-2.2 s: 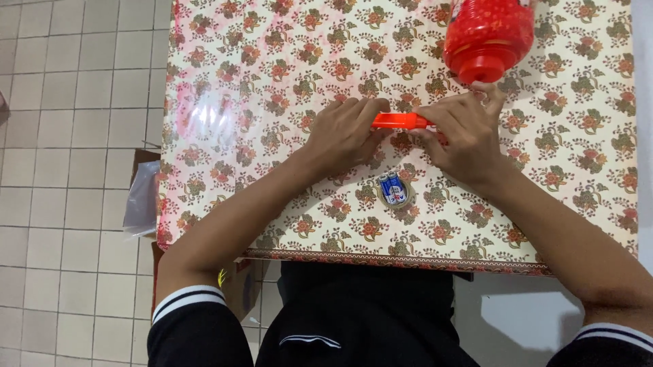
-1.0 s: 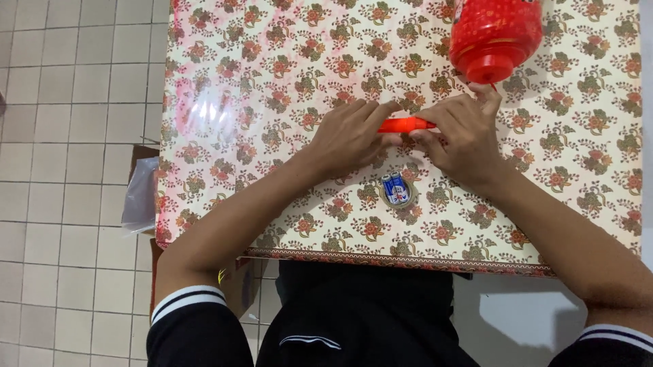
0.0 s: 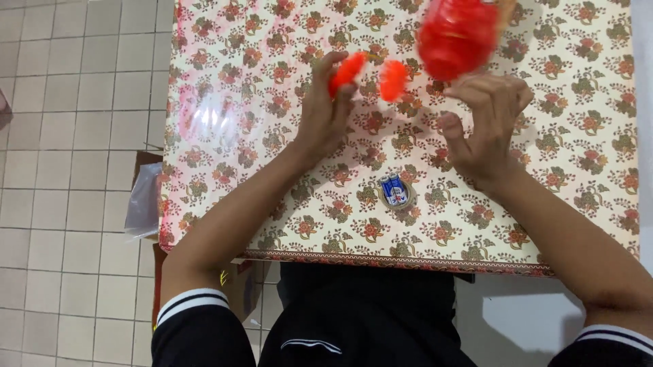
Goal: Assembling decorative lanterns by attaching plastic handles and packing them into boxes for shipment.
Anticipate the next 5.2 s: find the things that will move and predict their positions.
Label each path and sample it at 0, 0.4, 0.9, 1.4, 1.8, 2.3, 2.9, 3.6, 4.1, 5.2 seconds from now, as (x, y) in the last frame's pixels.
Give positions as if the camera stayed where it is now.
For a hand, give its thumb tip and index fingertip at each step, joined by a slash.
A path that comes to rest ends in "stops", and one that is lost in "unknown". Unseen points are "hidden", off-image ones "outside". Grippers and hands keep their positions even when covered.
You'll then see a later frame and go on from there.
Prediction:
red decorated lantern with yellow tassel: (462, 29) (462, 25) (398, 48) (413, 46) (416, 59) (412, 67) (413, 65) (432, 70) (421, 68) (407, 70)
orange plastic lantern handle with heart: (349, 71) (365, 111) (324, 104) (336, 93) (364, 88) (373, 100) (370, 111) (387, 147) (377, 134) (362, 118)
left hand: (347, 80)/(348, 60) (365, 118)/(365, 110) (309, 122)/(344, 103) (319, 75)/(354, 54) (378, 102)/(376, 67) (398, 128)/(389, 75) (385, 123)/(388, 79) (409, 143)/(407, 102) (402, 134)/(397, 86) (393, 126)/(384, 80)
right hand: (449, 113)/(448, 93) (439, 100)/(454, 71) (408, 127)/(443, 62) (408, 121)/(429, 58) (416, 129)/(428, 71) (423, 123)/(433, 94) (433, 119)/(431, 104) (433, 126)/(452, 102) (439, 128)/(440, 89) (416, 130)/(427, 76)

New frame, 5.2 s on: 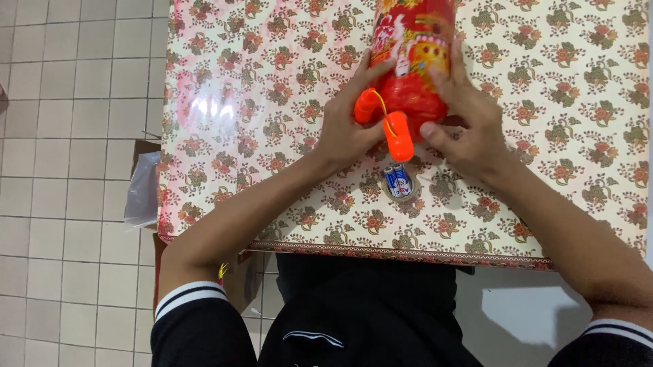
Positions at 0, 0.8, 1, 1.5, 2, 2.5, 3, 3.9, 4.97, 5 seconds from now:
red decorated lantern with yellow tassel: (414, 56) (432, 47) (427, 46) (422, 58) (429, 66) (434, 63) (427, 55) (437, 44) (431, 55) (431, 55)
orange plastic lantern handle with heart: (366, 106) (354, 102) (356, 108) (354, 117) (370, 123) (363, 122) (359, 125) (354, 115) (357, 111) (356, 110)
left hand: (398, 115)/(389, 66) (391, 100)/(382, 54) (390, 101)/(386, 55) (389, 103)/(392, 57) (405, 117)/(401, 59) (403, 120)/(383, 54) (399, 115)/(379, 52) (388, 110)/(388, 48) stops
right hand: (422, 119)/(435, 61) (481, 83)/(474, 40) (474, 84)/(476, 41) (442, 116)/(457, 51) (429, 126)/(449, 56) (464, 107)/(474, 59) (436, 117)/(465, 63) (443, 119)/(472, 69) (418, 132)/(461, 47) (417, 133)/(460, 46)

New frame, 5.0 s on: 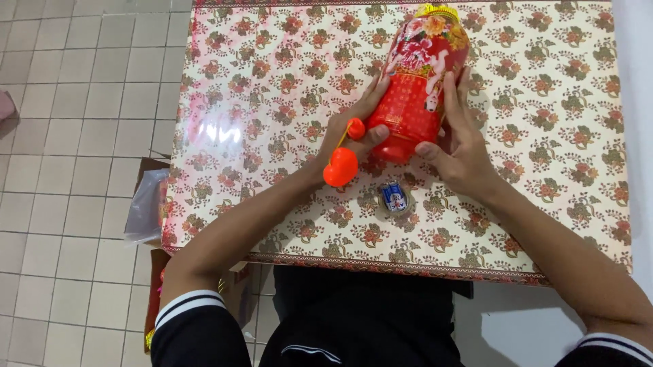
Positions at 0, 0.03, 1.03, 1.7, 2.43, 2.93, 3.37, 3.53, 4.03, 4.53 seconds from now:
red decorated lantern with yellow tassel: (420, 82) (420, 82) (423, 85) (447, 89) (412, 79) (410, 85) (406, 81) (408, 84) (414, 96) (439, 77)
orange plastic lantern handle with heart: (355, 129) (354, 129) (360, 137) (375, 160) (357, 141) (357, 141) (357, 141) (357, 141) (357, 141) (345, 96)
left hand: (386, 130)/(384, 79) (384, 129)/(384, 78) (395, 143)/(378, 85) (408, 141)/(404, 117) (375, 119)/(389, 99) (382, 127)/(395, 104) (375, 117)/(393, 99) (385, 114)/(398, 113) (384, 117)/(398, 120) (350, 74)/(363, 63)
right hand: (410, 149)/(447, 75) (409, 149)/(446, 75) (421, 140)/(465, 93) (487, 127)/(486, 84) (469, 103)/(472, 73) (456, 109)/(478, 78) (503, 79)/(502, 71) (465, 98)/(477, 67) (466, 121)/(476, 71) (496, 92)/(506, 75)

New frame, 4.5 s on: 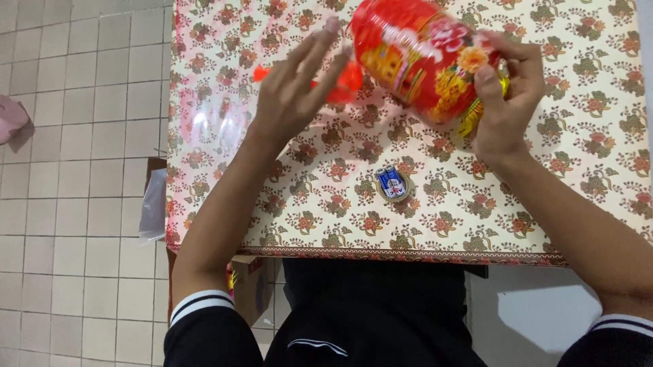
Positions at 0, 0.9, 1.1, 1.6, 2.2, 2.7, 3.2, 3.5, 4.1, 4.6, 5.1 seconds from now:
red decorated lantern with yellow tassel: (423, 56) (389, 78) (390, 79) (393, 79) (383, 79) (389, 68) (384, 66) (388, 71) (389, 71) (391, 68) (385, 60)
orange plastic lantern handle with heart: (321, 86) (336, 128) stops
left hand: (334, 60)/(342, 47) (410, 145)/(367, 60) (402, 140)/(366, 60) (367, 124)/(369, 71) (347, 102)/(350, 65) (381, 124)/(381, 80) (369, 113)/(367, 70) (378, 121)/(374, 78) (385, 123)/(380, 79) (376, 114)/(375, 73) (368, 103)/(365, 62)
right hand: (486, 67)/(497, 47) (426, 107)/(431, 96) (433, 101)/(432, 88) (421, 131)/(429, 74) (401, 137)/(415, 87) (416, 133)/(418, 81) (423, 122)/(419, 83) (417, 125)/(425, 81) (413, 126)/(418, 122) (424, 125)/(435, 128) (425, 114)/(434, 115)

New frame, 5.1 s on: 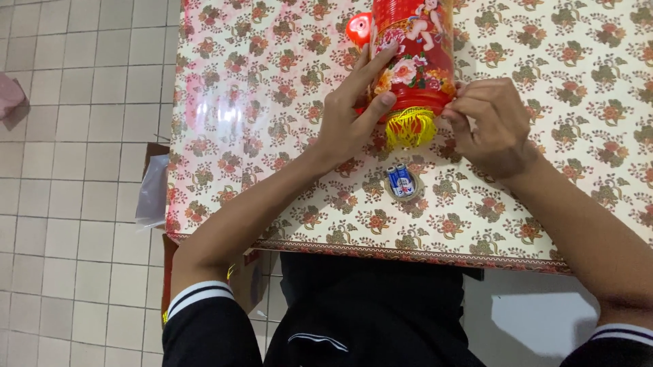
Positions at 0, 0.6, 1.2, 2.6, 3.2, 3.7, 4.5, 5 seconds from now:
red decorated lantern with yellow tassel: (411, 49) (416, 51) (427, 48) (425, 52) (420, 60) (420, 57) (428, 48) (412, 71)
orange plastic lantern handle with heart: (360, 104) (360, 104) (360, 104) (360, 104) (360, 104) (360, 104) (360, 104) (386, 57)
left hand: (391, 93)/(391, 50) (393, 101)/(395, 54) (397, 107)/(391, 53) (404, 135)/(392, 59) (377, 126)/(387, 57) (365, 103)/(388, 66) (355, 81)/(365, 56) (383, 107)/(375, 40)
right hand: (446, 108)/(455, 110) (440, 117)/(452, 64) (438, 109)/(476, 57) (423, 115)/(458, 78) (418, 125)/(450, 84) (424, 126)/(435, 88) (425, 108)/(421, 112) (428, 155)/(456, 85)

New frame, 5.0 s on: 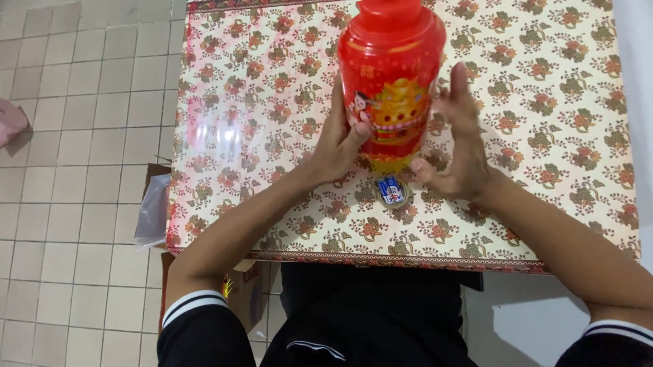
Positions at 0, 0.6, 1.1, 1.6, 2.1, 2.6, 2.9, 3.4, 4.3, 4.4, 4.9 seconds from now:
red decorated lantern with yellow tassel: (392, 87) (409, 112) (393, 111) (398, 110) (431, 84) (436, 78) (443, 83) (444, 92) (442, 73) (439, 77) (400, 107)
orange plastic lantern handle with heart: (364, 90) (389, 36) (319, 127) (369, 46) (340, 92) (360, 81) (355, 85) (378, 110) (395, 60) hidden hidden
left hand: (368, 119)/(358, 61) (343, 123)/(366, 88) (335, 129)/(358, 76) (343, 135)/(370, 88) (353, 94)/(348, 84) (353, 93)/(368, 85) (344, 89)/(359, 74) (383, 109)/(398, 101) (375, 112)/(377, 105) (374, 118)/(373, 108) (350, 204)/(341, 122)
right hand: (412, 161)/(431, 98) (389, 172)/(404, 115) (387, 167)/(433, 78) (388, 167)/(437, 80) (417, 149)/(457, 73) (442, 127)/(462, 59) (500, 89)/(428, 100) (501, 84)/(441, 82) (486, 86)/(431, 70) (483, 92)/(425, 70) (419, 139)/(420, 130)

